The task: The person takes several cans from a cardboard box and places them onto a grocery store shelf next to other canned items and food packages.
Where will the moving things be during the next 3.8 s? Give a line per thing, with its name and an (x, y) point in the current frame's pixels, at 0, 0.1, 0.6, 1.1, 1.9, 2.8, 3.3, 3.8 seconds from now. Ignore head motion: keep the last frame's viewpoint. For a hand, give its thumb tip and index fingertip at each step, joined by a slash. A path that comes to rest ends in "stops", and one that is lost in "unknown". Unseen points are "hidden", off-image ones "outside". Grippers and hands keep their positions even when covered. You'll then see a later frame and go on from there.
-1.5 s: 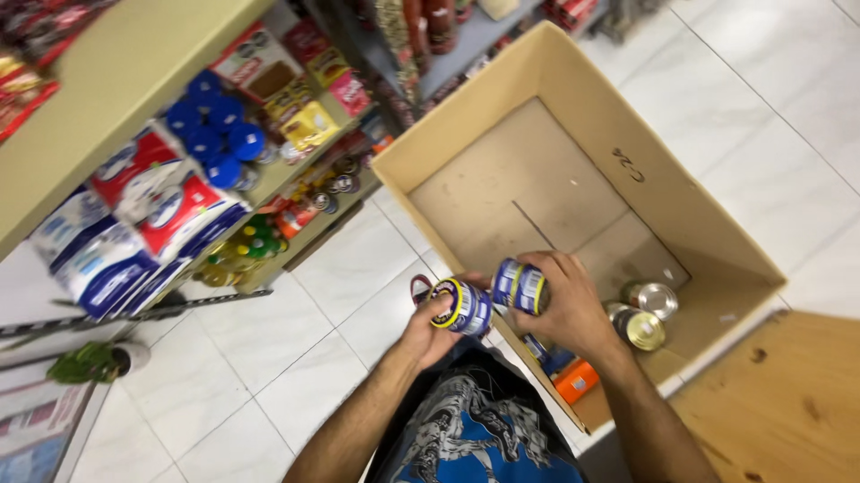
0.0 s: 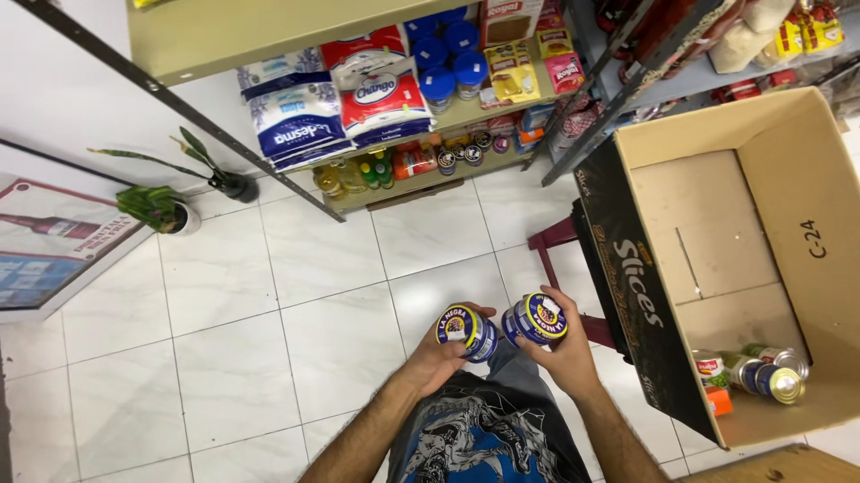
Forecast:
stack of blue and yellow La Negra cans: (465, 331) (460, 331) (467, 288) (463, 238) (426, 189) (434, 196) (440, 204) (442, 200)
stack of blue and yellow La Negra cans: (535, 321) (525, 322) (531, 293) (519, 252) (466, 224) (456, 208) (458, 215) (461, 213)
left hand: (467, 348)/(481, 313) (466, 355)/(471, 309) (489, 310)/(471, 273) (480, 253)/(467, 233) (434, 199)/(423, 184) (440, 208)/(432, 189) (448, 217)/(444, 194) (453, 210)/(442, 193)
right hand: (518, 340)/(542, 289) (507, 343)/(530, 291) (518, 310)/(534, 266) (506, 263)/(523, 230) (458, 231)/(467, 212) (457, 209)/(452, 198) (468, 213)/(451, 205) (470, 211)/(453, 204)

